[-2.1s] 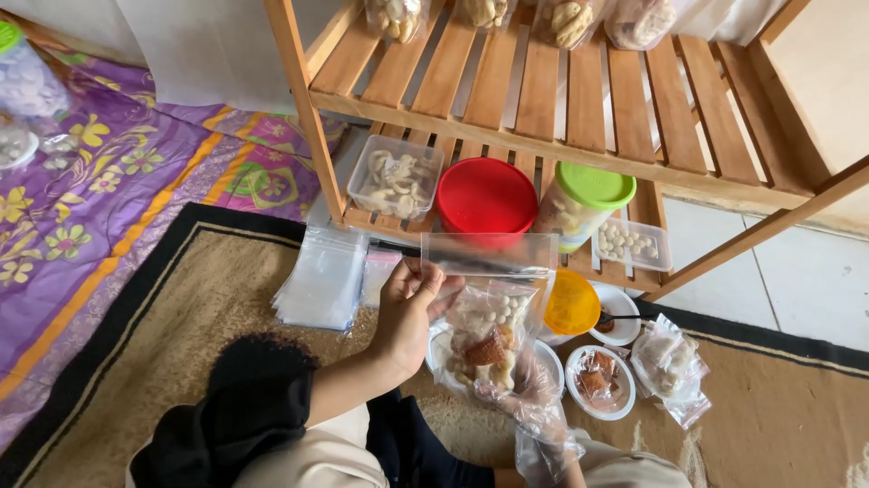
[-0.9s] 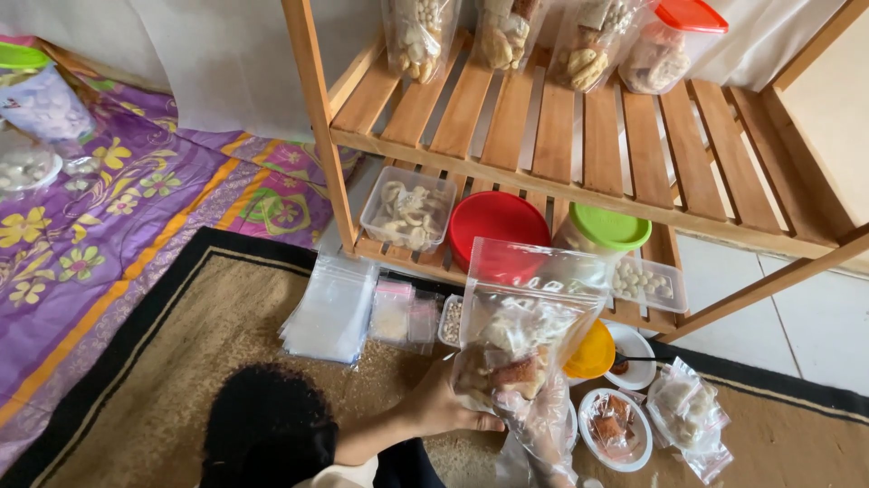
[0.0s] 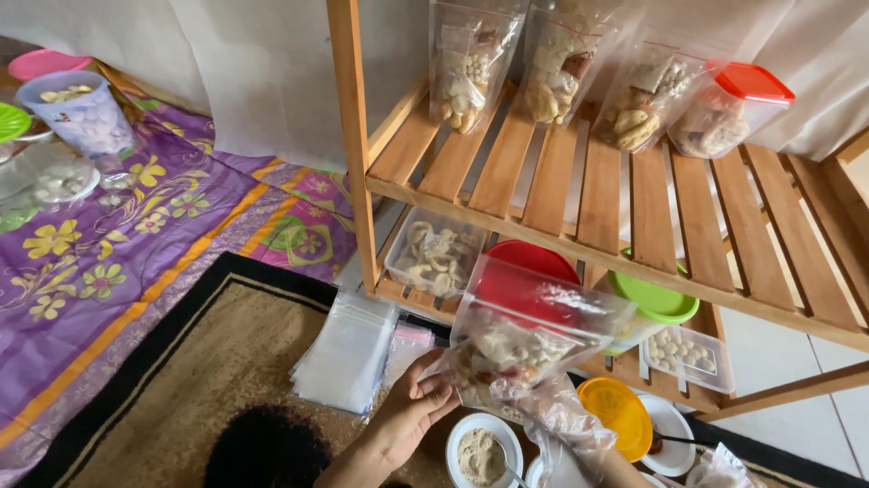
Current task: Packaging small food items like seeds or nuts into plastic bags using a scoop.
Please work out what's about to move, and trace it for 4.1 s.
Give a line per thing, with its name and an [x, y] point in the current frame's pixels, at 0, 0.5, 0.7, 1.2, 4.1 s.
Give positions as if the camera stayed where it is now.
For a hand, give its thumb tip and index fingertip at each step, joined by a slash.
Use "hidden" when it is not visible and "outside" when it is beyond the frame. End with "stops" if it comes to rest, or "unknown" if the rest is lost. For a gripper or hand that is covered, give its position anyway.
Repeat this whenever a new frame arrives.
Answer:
large clear zip pouch filled with snacks: [523, 342] [585, 236] [616, 118] [554, 76] [562, 143]
left hand: [449, 391]/[444, 351] [421, 358]/[424, 340] [402, 347]/[402, 356] [386, 333]/[397, 344] [441, 371]/[450, 345]
right hand: [508, 380]/[499, 336] [538, 302]/[543, 281] [568, 167]/[576, 150] [542, 110]/[545, 98] outside

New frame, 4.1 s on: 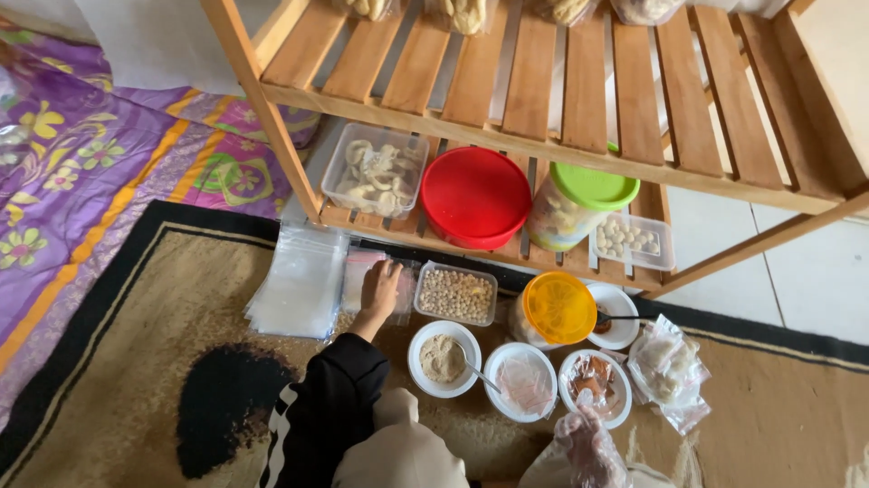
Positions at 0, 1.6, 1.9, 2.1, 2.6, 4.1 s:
small clear plastic bag: hidden [494, 411] [481, 398] [486, 396] [482, 404] [478, 396]
left hand: [395, 292]/[400, 266] [484, 417]/[498, 415] [480, 397]/[478, 394] [479, 398]/[478, 388] [474, 404]/[478, 397] [466, 398]/[471, 390]
right hand: [656, 456]/[661, 425] [502, 408]/[515, 403] [492, 411]/[498, 392] [491, 399]/[489, 397] [491, 402]/[486, 385] [457, 420]/[482, 370]

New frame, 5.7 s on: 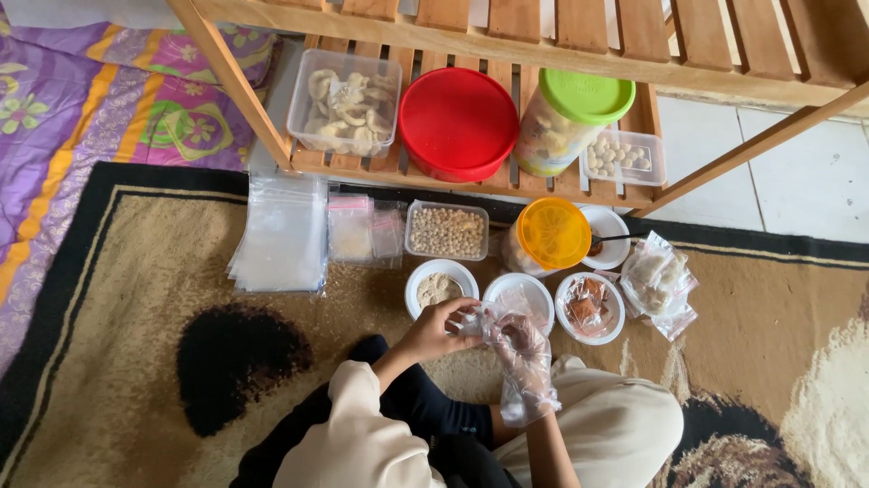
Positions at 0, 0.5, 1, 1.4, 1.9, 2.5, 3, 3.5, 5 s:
small clear plastic bag: [478, 323] [477, 318] [476, 320] [466, 316] [447, 316] [419, 289] [415, 295] [414, 293] [417, 301]
small metal spoon: [473, 305] [473, 305] [473, 305] [473, 305] [473, 305] [473, 305] [471, 297] [450, 305] [469, 310]
left hand: [483, 341]/[481, 307] [468, 319]/[472, 300] [476, 338]/[477, 296] [473, 332]/[472, 297] [462, 338]/[465, 311] [429, 291]/[430, 274] [428, 297]/[417, 279] [420, 298]/[418, 280] [436, 306]/[423, 288]
right hand: [483, 332]/[493, 323] [490, 327]/[491, 326] [471, 327]/[476, 326] [470, 327]/[473, 323] [466, 318]/[462, 323] [473, 314]/[479, 281] [486, 303]/[485, 301] [459, 322]/[453, 310] [491, 309]/[488, 317]

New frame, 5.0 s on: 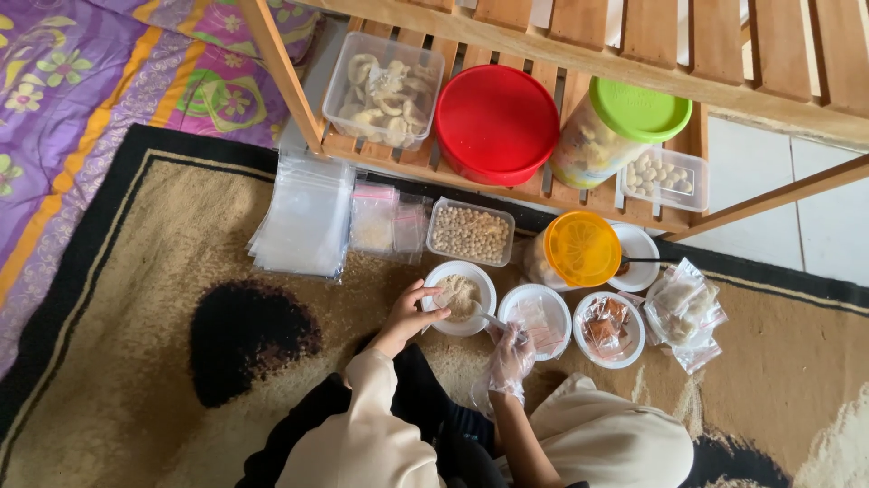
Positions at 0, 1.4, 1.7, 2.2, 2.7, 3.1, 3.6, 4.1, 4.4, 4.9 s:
small clear plastic bag: [434, 302] [435, 308] [434, 308] [436, 309] [442, 308] [449, 306] [457, 311] [457, 312] [456, 310] [436, 303]
left hand: [453, 310]/[442, 290] [444, 324]/[441, 296] [443, 324]/[441, 296] [443, 324]/[443, 293] [443, 319]/[450, 294] [457, 322]/[459, 294] [472, 325]/[472, 298] [475, 327]/[470, 298] [472, 325]/[466, 297] [451, 313]/[450, 287]
right hand: [509, 320]/[504, 327] [496, 331]/[494, 332] [489, 333]/[488, 334] [516, 326]/[507, 329] [527, 326]/[515, 326] [523, 326]/[510, 330] [491, 332]/[487, 322] [501, 325]/[503, 324] [504, 331]/[513, 328] [504, 321]/[504, 321]

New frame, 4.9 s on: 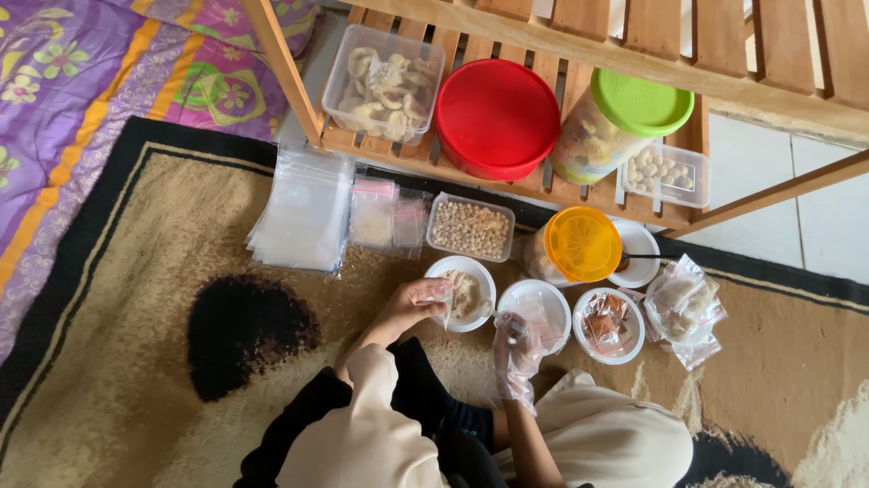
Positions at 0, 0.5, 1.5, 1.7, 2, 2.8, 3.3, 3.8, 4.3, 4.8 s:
small clear plastic bag: [436, 297] [437, 302] [443, 305] [445, 305] [456, 311] [448, 310] [430, 284] [432, 291] [433, 294] [437, 298]
small metal spoon: [493, 317] [486, 314] [492, 315] [486, 319] [473, 318] [469, 326] [495, 313] [485, 318] [486, 318] [497, 317]
left hand: [451, 307]/[450, 281] [454, 314]/[453, 291] [452, 321]/[452, 291] [455, 322]/[455, 290] [461, 327]/[464, 298] [462, 318]/[456, 295] [433, 287]/[433, 269] [444, 295]/[437, 273] [449, 302]/[439, 278] [442, 311]/[442, 286]
right hand: [504, 315]/[504, 315] [495, 315]/[488, 321] [513, 324]/[507, 319] [504, 324]/[497, 321] [477, 327]/[474, 319] [490, 348]/[489, 338] [515, 325]/[506, 328] [504, 323]/[494, 331] [508, 320]/[499, 326] [520, 323]/[509, 330]

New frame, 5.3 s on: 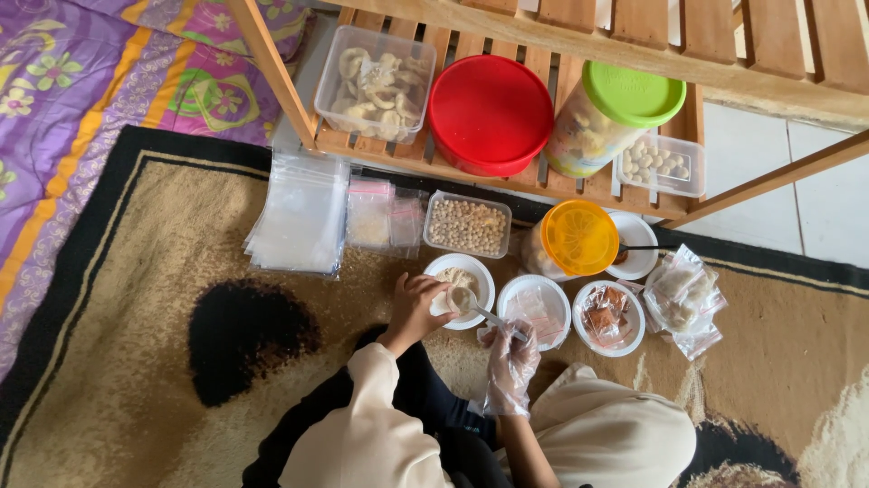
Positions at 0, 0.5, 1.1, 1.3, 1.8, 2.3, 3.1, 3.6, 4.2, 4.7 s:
small metal spoon: [485, 313] [464, 315] [504, 307] [490, 314] [487, 312] [486, 314] [500, 312] [479, 315] [465, 316] [498, 312]
right hand: [504, 321]/[503, 326] [478, 338]/[476, 331] [516, 321]/[513, 318] [494, 328]/[491, 325] [505, 318]/[495, 325] [503, 316]/[490, 326] [520, 321]/[511, 322] [495, 327]/[491, 327] [476, 336]/[480, 327] [516, 334]/[529, 327]

